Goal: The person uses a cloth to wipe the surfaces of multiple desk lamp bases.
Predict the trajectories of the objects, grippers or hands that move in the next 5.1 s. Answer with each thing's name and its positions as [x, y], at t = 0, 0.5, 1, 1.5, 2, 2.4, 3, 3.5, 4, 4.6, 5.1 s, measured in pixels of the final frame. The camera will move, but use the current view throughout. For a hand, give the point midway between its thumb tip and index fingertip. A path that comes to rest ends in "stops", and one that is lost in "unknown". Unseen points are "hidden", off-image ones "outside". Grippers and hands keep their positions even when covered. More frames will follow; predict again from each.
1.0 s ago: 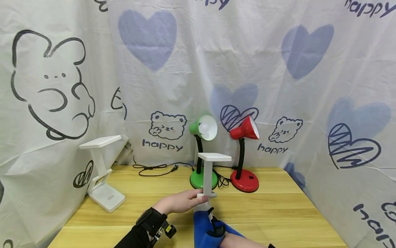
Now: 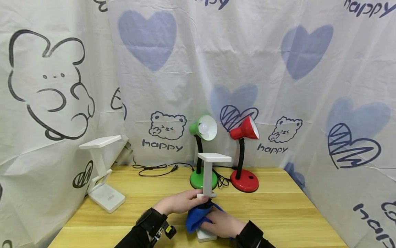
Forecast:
blue cloth: [198, 216] [202, 229] [204, 232] [199, 217] [200, 222] [204, 233] [199, 218] [200, 223] [200, 220] [199, 218] [201, 221]
right hand: [197, 224] [202, 242] [203, 247] [199, 224] [200, 232] [205, 246] [198, 224] [201, 232] unknown

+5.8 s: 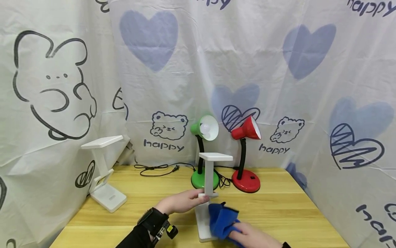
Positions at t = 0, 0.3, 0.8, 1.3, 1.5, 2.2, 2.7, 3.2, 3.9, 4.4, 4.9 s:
blue cloth: [223, 221] [251, 214] [224, 215] [224, 218] [227, 214] [227, 212] [224, 214] [229, 220] [225, 209] [223, 208] [230, 222]
right hand: [226, 232] [251, 200] [214, 204] [214, 211] [220, 224] [222, 221] [215, 207] [231, 235] [224, 216] [221, 212] [234, 239]

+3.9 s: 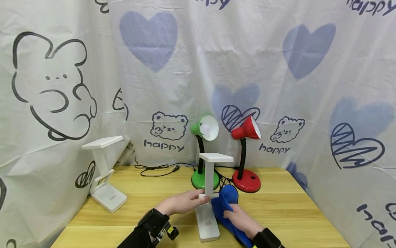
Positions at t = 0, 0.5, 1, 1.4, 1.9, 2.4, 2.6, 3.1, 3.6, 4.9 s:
blue cloth: [225, 209] [223, 208] [230, 222] [227, 215] [222, 204] [220, 214] [218, 218] [207, 218] [202, 216] [200, 217]
right hand: [224, 216] [221, 211] [235, 239] [228, 228] [214, 207] unknown

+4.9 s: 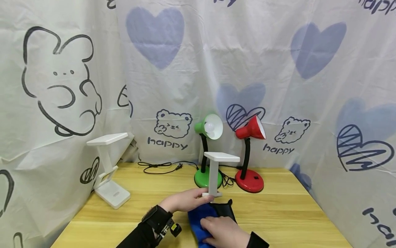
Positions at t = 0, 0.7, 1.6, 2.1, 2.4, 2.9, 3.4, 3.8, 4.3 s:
blue cloth: [203, 216] [212, 215] [211, 215] [206, 212] [206, 240] [202, 239] [212, 222] [216, 217] [195, 238]
right hand: [202, 239] [214, 237] [212, 236] [199, 237] [196, 225] [193, 224] outside [194, 233] [191, 225]

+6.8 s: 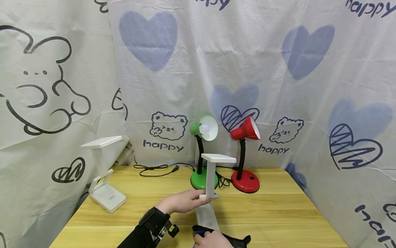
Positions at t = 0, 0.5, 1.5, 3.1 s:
blue cloth: [217, 234] [191, 242] [204, 231] [249, 225]
right hand: outside [193, 233] outside [239, 207]

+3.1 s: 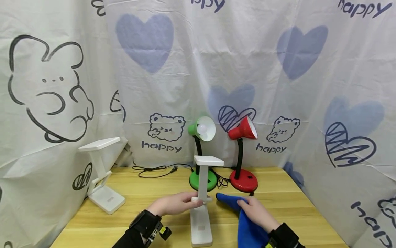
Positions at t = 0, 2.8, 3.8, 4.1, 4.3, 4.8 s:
blue cloth: [247, 224] [221, 217] [219, 218] [218, 218] [221, 218] [232, 225]
right hand: [237, 206] [203, 192] unknown

